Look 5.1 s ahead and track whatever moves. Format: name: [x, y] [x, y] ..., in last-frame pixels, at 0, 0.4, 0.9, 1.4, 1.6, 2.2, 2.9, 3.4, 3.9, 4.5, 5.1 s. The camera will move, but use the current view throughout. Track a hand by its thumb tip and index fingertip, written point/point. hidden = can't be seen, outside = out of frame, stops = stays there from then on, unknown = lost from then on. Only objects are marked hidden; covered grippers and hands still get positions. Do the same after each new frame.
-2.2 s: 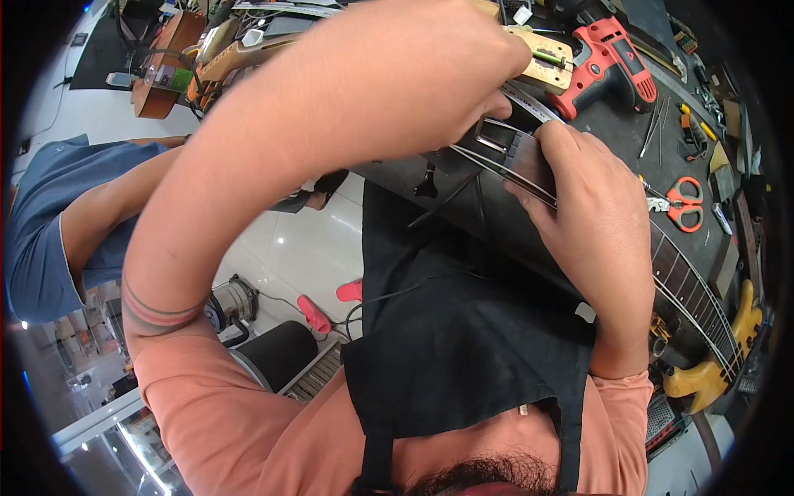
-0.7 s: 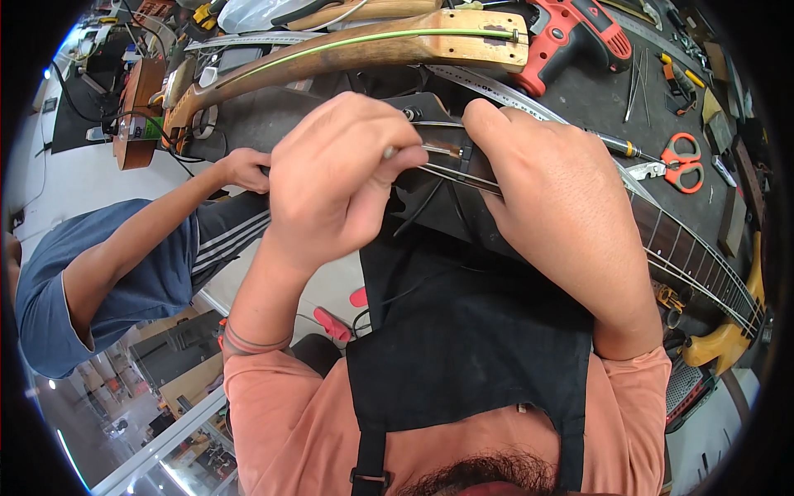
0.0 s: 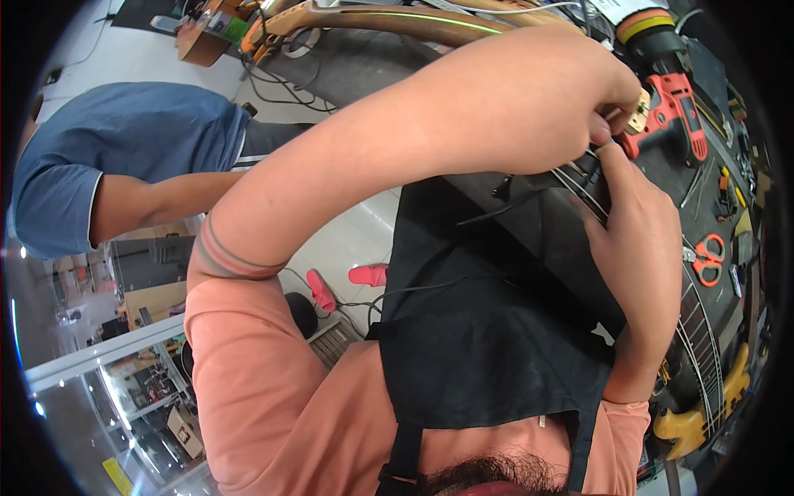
silver L-shaped hex key: hidden hidden hidden [576, 167] [579, 170] [578, 169] [578, 169] hidden hidden [560, 160] [578, 155]
left hand: [592, 124]/[600, 125] [570, 127]/[569, 121] [583, 135]/[581, 124] [613, 119]/[586, 120] [618, 112]/[588, 107] [588, 124]/[594, 119] [580, 134]/[581, 134] [569, 166]/[587, 159] [571, 174]/[589, 156] [536, 201]/[546, 190] [567, 197]/[577, 164]
right hand: [594, 201]/[605, 164] [592, 202]/[602, 166] [592, 194]/[604, 171] [596, 184]/[604, 179] [598, 184]/[604, 177] [597, 187]/[608, 176] [596, 188]/[607, 177] [594, 194]/[607, 174] [595, 197]/[608, 174] [590, 205]/[603, 172] [594, 199]/[610, 184]

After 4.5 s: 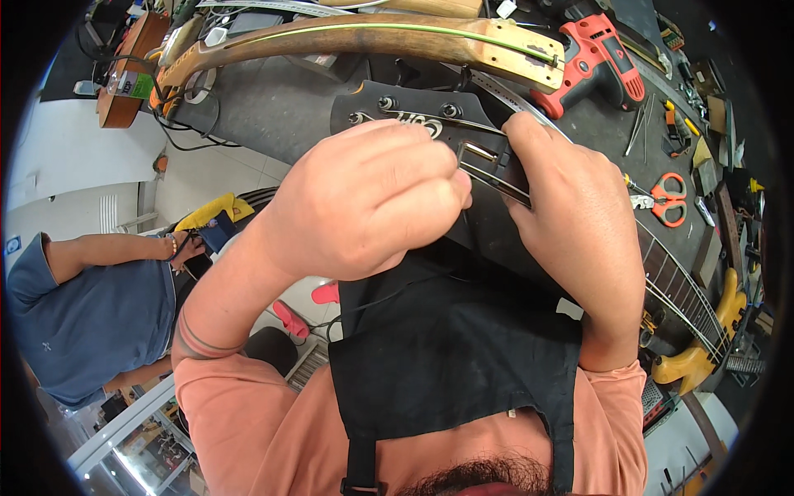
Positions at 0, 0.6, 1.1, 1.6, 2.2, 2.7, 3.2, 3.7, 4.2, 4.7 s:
silver L-shaped hex key: [463, 149] [481, 138] [498, 129] hidden hidden hidden hidden [474, 148] [462, 150] [474, 150]
left hand: [446, 201]/[450, 189] [482, 186]/[482, 149] [486, 148]/[476, 126] [514, 91]/[490, 95] [516, 89]/[488, 105] [490, 93]/[490, 79] [489, 93]/[481, 72] [465, 130]/[476, 106] [450, 182]/[448, 186] [457, 196]/[466, 172]
right hand: [518, 183]/[523, 145] [519, 176]/[533, 157] [517, 179]/[532, 159] [522, 179]/[523, 137] [522, 184]/[533, 152] [518, 186]/[532, 151] [516, 187]/[533, 152] [521, 189]/[524, 148] [518, 193]/[522, 149] [520, 183]/[529, 154]

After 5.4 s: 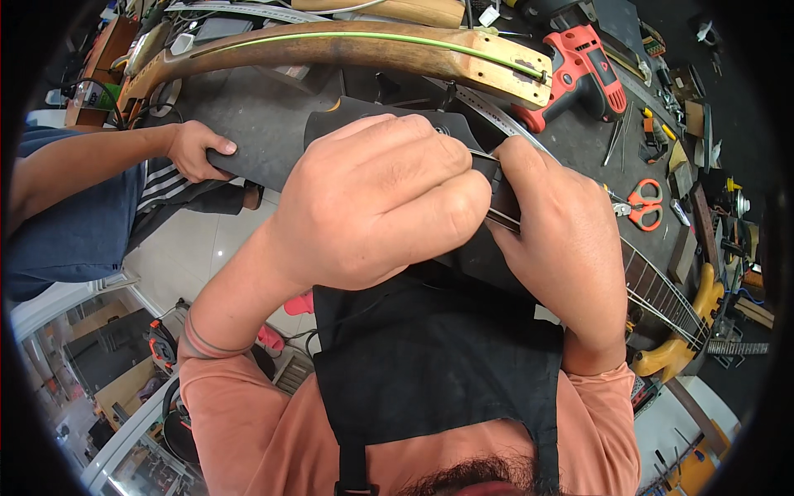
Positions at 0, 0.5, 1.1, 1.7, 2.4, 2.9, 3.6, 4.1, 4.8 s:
left hand: [442, 217]/[460, 188] [444, 211]/[464, 189] [476, 129]/[490, 113] [470, 131]/[471, 116] [487, 118]/[475, 118] [474, 117]/[466, 127] [467, 140]/[466, 150] [476, 115]/[470, 124] [475, 123]/[466, 133]

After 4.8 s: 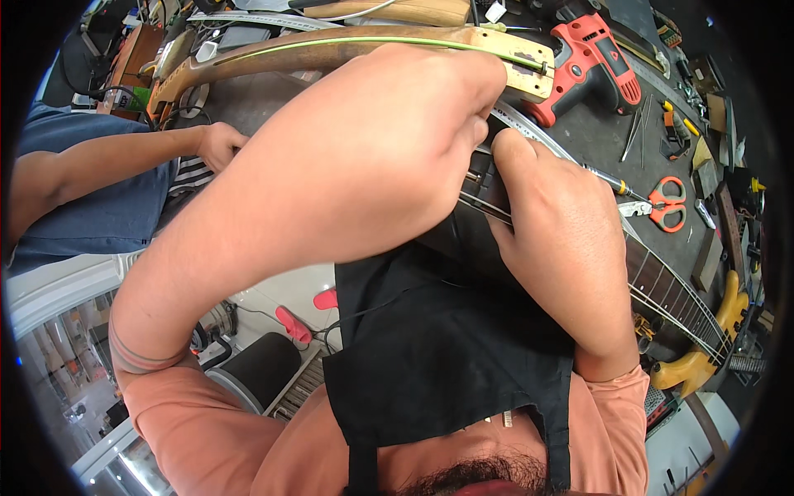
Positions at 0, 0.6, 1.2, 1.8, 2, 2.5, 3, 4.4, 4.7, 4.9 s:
silver L-shaped hex key: [470, 176] [463, 172] hidden hidden hidden [441, 171] [458, 168] hidden hidden hidden
left hand: [467, 117]/[457, 127] [458, 136]/[460, 131] [422, 199]/[443, 179] [435, 180]/[446, 170] [421, 192]/[427, 165] [419, 201]/[394, 211] [433, 213]/[421, 181] outside unknown
right hand: [504, 180]/[514, 171] [503, 186]/[515, 172] [516, 209]/[510, 162] [513, 204]/[512, 163] [512, 203]/[515, 167] [508, 201]/[513, 169] [503, 194]/[515, 167] [587, 299]/[602, 303] [563, 299]/[564, 306] [557, 302]/[552, 305]

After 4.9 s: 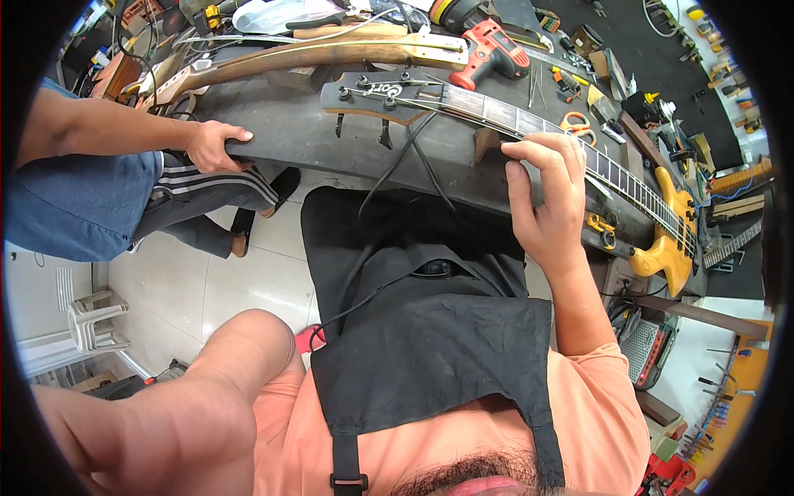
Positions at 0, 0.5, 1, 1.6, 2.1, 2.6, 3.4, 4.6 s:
silver L-shaped hex key: hidden hidden hidden hidden hidden [433, 53] [439, 93] [430, 100]
right hand: [517, 163]/[512, 147] [528, 170]/[509, 146] [470, 133]/[476, 74] [461, 153]/[459, 99] [458, 152]/[461, 94] [455, 62]/[439, 45] [473, 78]/[455, 67] [472, 90]/[447, 80]

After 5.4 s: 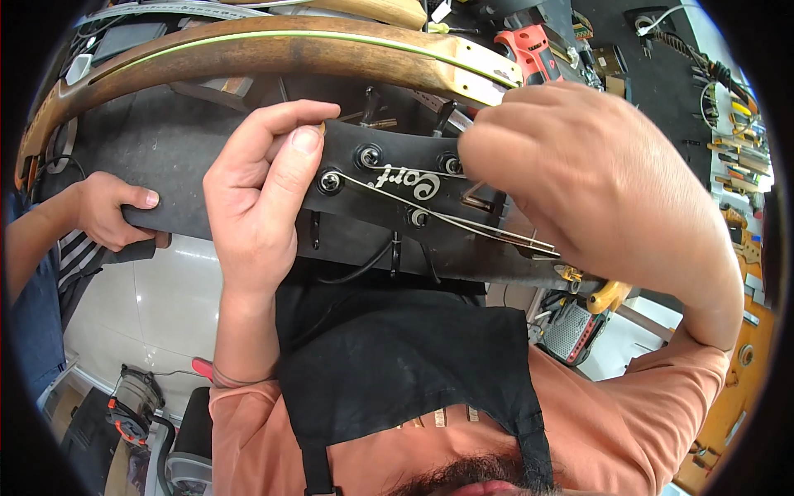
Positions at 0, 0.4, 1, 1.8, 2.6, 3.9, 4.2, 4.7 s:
silver L-shaped hex key: [471, 193] [471, 201] [467, 195] [469, 197] [465, 191] [570, 103] [515, 152] hidden
left hand: [312, 130]/[331, 108] [319, 124]/[339, 105] [315, 118]/[341, 102] [319, 126]/[340, 105] [312, 126]/[334, 106] [217, 193]/[225, 157] [220, 195]/[219, 176] [291, 172]/[292, 139]
right hand: [523, 199]/[508, 175] [506, 179]/[521, 171] [523, 190]/[499, 170] [513, 180]/[503, 167] [504, 182]/[491, 166] [587, 121]/[593, 117] [549, 164]/[555, 157] [569, 161]/[572, 155]

